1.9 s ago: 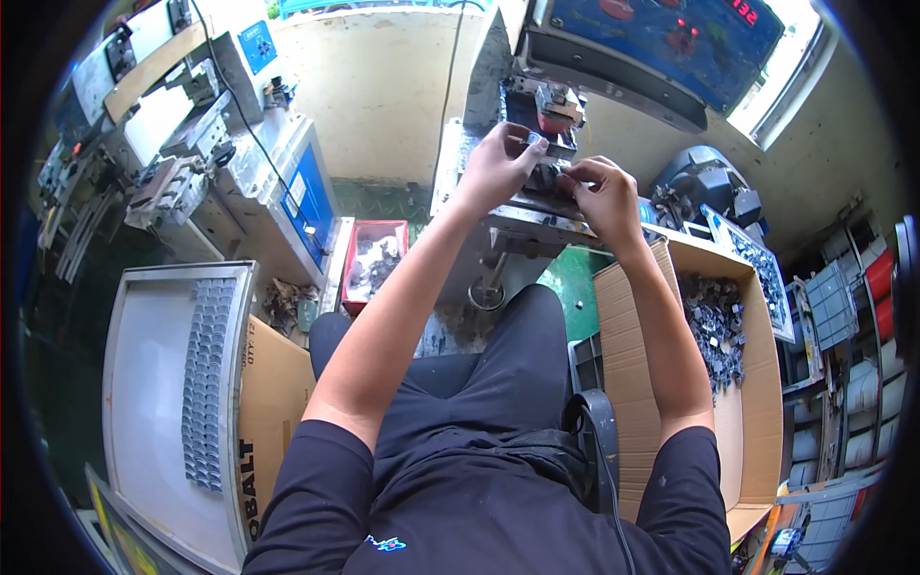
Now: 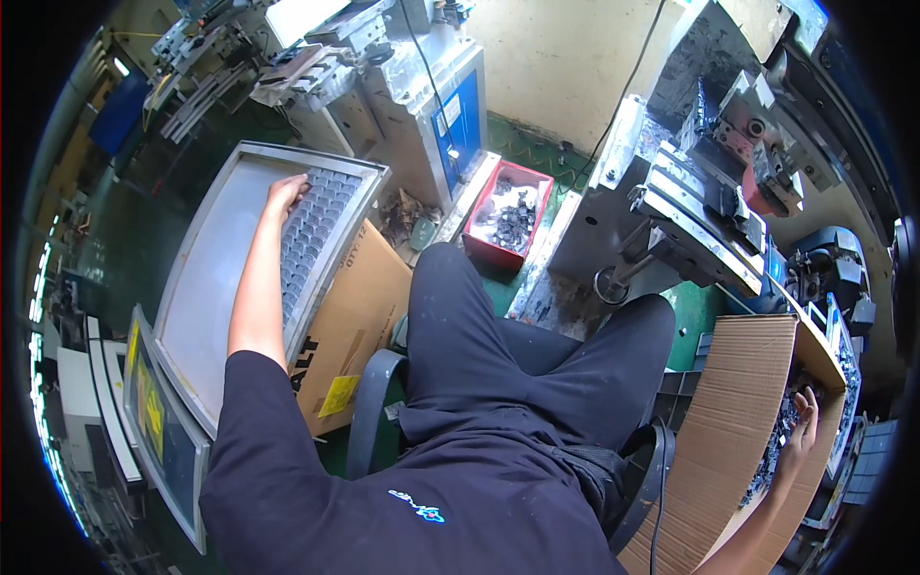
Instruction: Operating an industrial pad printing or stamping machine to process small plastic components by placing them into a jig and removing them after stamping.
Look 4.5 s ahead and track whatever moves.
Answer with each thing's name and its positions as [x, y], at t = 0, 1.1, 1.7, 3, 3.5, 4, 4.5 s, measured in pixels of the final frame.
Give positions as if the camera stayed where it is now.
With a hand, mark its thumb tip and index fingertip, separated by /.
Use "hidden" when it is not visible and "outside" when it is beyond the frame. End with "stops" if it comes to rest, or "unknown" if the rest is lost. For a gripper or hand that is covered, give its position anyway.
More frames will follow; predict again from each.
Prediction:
small gray plastic component: [739, 210] [739, 210] hidden [634, 127] [293, 162] [304, 189] [308, 188]
small gray plastic component: hidden [795, 416] [813, 377] [737, 202] [743, 210] stops
left hand: [306, 175]/[308, 177] [488, 94]/[498, 94] [731, 225]/[727, 184] [617, 123]/[619, 124] [292, 165]/[290, 163] [306, 190]/[297, 189] [307, 186]/[303, 185]
right hand: [813, 409]/[808, 390] [783, 412]/[793, 411] [810, 387]/[815, 377] [735, 219]/[743, 209] [806, 324]/[785, 300] [795, 382]/[766, 359] [797, 381]/[762, 359]

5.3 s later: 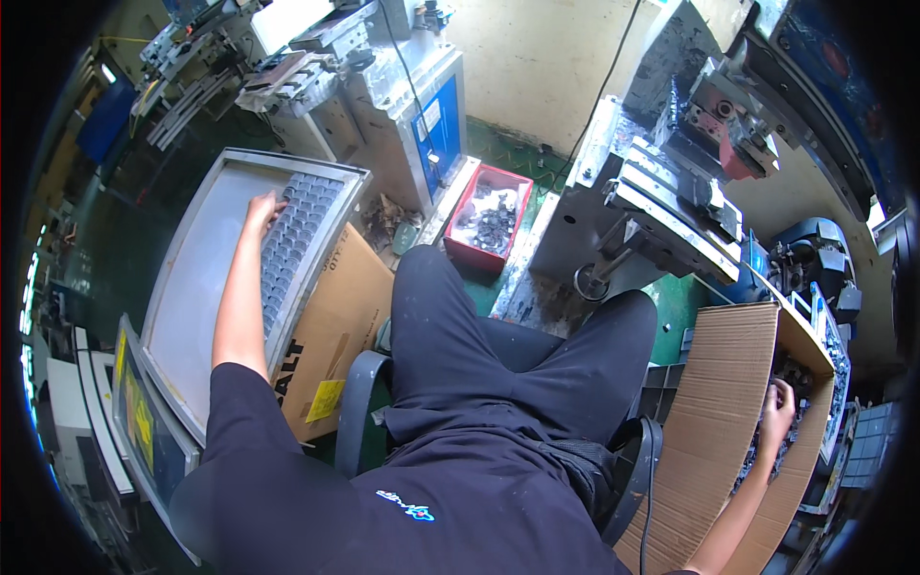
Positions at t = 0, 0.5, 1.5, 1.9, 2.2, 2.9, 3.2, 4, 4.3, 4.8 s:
small gray plastic component: [716, 200] [716, 200] [716, 200] [716, 200] [716, 200] [716, 200] [715, 197] [712, 190] [710, 187] [705, 159]
small gray plastic component: hidden hidden [801, 307] [781, 225] [756, 213] [758, 288] [754, 280] [751, 270] [751, 269] [754, 235]
left hand: [269, 191]/[275, 197] [424, 112]/[425, 106] [706, 207]/[696, 173] [708, 212]/[698, 177] [710, 207]/[701, 178] [707, 229]/[696, 163] [705, 226]/[691, 184] [703, 207]/[690, 167] [699, 185]/[685, 155] [699, 158]/[679, 141]
right hand: [772, 385]/[774, 379] [740, 380]/[745, 372] [795, 315]/[799, 297] [762, 227]/[772, 204] [742, 215]/[754, 204] [745, 292]/[757, 284] [749, 287]/[754, 283] [746, 278]/[751, 272] [747, 277]/[751, 269] [743, 246]/[753, 237]

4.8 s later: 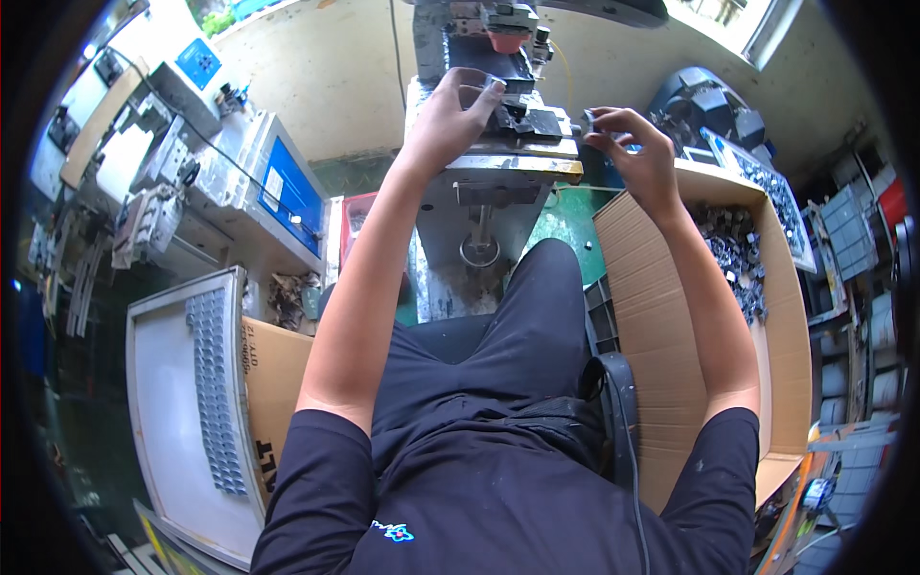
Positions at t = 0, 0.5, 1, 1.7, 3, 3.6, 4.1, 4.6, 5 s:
small gray plastic component: [496, 85] [497, 86] [493, 87] [364, 101] [195, 325] [199, 328] hidden hidden hidden
small gray plastic component: [588, 122] [520, 104] [521, 112] stops
small gray plastic component: hidden hidden hidden hidden [743, 208] [756, 191] [623, 91] [576, 104] [551, 117]
left hand: [499, 87]/[481, 82] [503, 88]/[483, 85] [496, 86]/[476, 84] [352, 112]/[359, 107] [197, 323]/[194, 326] [192, 329]/[190, 327] [310, 161]/[313, 150] [533, 130]/[513, 100] [530, 125]/[511, 100]
right hand: [592, 138]/[599, 125] [524, 123]/[530, 112] [546, 100]/[534, 103] [704, 220]/[714, 224] [732, 203]/[739, 206] [748, 181]/[748, 177] [635, 97]/[637, 83] [583, 88]/[577, 88] [563, 107]/[564, 99]

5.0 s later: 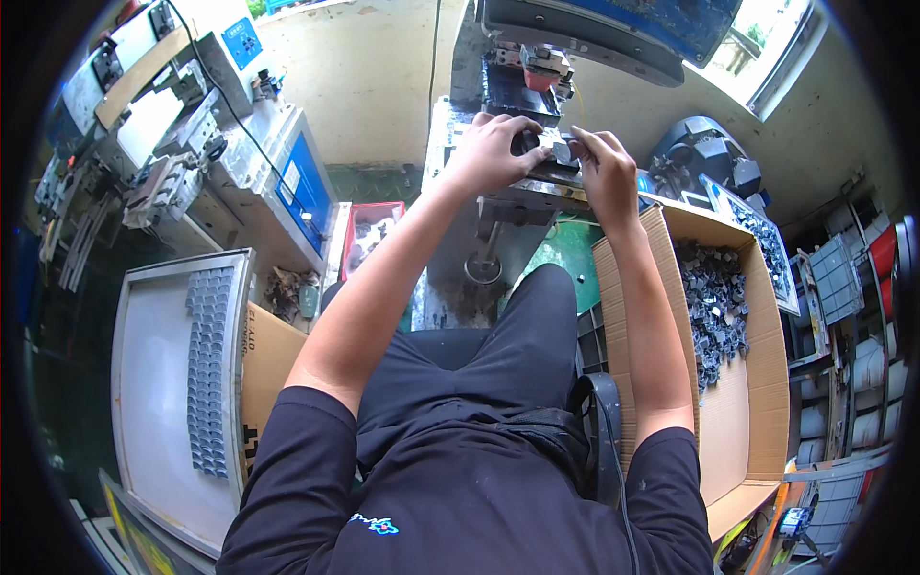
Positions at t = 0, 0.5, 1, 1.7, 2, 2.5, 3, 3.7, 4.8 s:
small gray plastic component: [546, 142] [518, 116] [448, 112] [185, 319] [190, 310] [190, 316] hidden hidden hidden
small gray plastic component: [565, 151] [549, 131] [541, 137] [548, 141] [548, 141] [548, 141] [548, 141] [548, 141] [474, 107]
small gray plastic component: hidden hidden hidden hidden hidden hidden [721, 256] [685, 186] [562, 138]
left hand: [547, 156]/[532, 131] [525, 124]/[506, 114] [456, 119]/[442, 111] [190, 318]/[183, 320] [198, 310]/[189, 312] [190, 314]/[191, 314] [175, 319]/[172, 319] [545, 157]/[528, 130] [462, 113]/[452, 112]
right hand: [578, 143]/[580, 136] [552, 131]/[554, 130] [546, 144]/[555, 139] [704, 262]/[706, 256] [691, 267]/[704, 257] [694, 264]/[698, 255] [720, 258]/[720, 253] [683, 192]/[685, 183] [572, 143]/[561, 137]

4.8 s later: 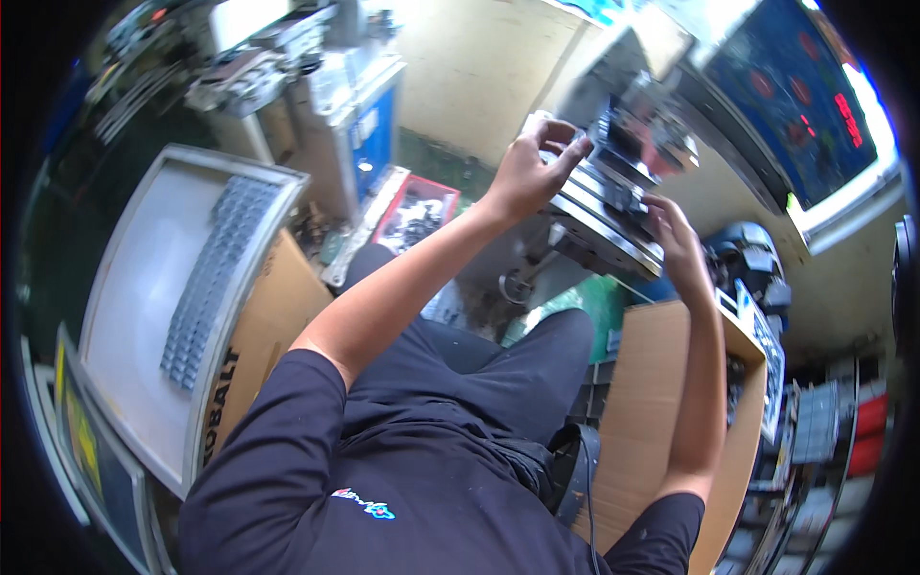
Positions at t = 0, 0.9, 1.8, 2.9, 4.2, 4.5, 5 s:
small gray plastic component: [582, 139] [212, 220] [206, 229] hidden hidden hidden hidden
small gray plastic component: [638, 200] [645, 207] [645, 207] [621, 185] [205, 229] stops
left hand: [580, 145]/[566, 137] [212, 220]/[205, 221] [196, 220]/[199, 219] [636, 208]/[628, 175] [206, 229]/[199, 229] stops
right hand: [658, 214]/[649, 204] [709, 360]/[722, 355] [710, 367]/[713, 363] [663, 222]/[663, 211] [716, 290]/[699, 269] [726, 307]/[706, 286] [723, 307]/[704, 291]

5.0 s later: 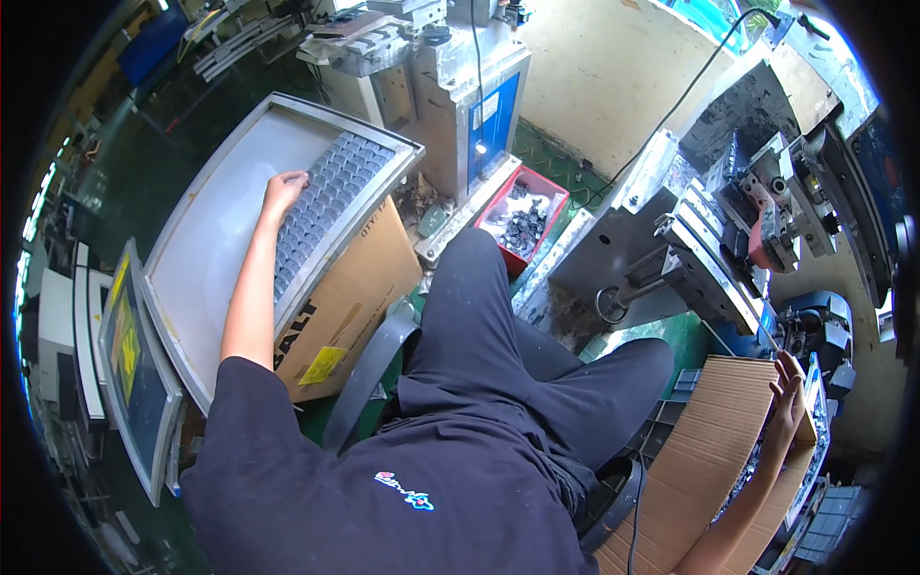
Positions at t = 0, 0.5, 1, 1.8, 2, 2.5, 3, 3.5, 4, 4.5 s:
small gray plastic component: hidden hidden hidden hidden hidden hidden hidden hidden [777, 411] [777, 371]
left hand: [306, 176]/[305, 176] [305, 176]/[305, 177] [302, 168]/[307, 159] [320, 176]/[325, 170] [317, 169]/[322, 163] [540, 110]/[553, 100] [655, 294]/[665, 286] [500, 266]/[485, 238] [482, 249]/[474, 231] [689, 241]/[694, 218]
right hand: [798, 379]/[786, 358] [796, 380]/[784, 360] [794, 381]/[782, 361] [794, 383]/[783, 364] [797, 392]/[792, 380] [748, 424]/[756, 413] [749, 424]/[756, 416] [746, 431]/[750, 428] [791, 410]/[785, 409] [789, 376]/[783, 361]

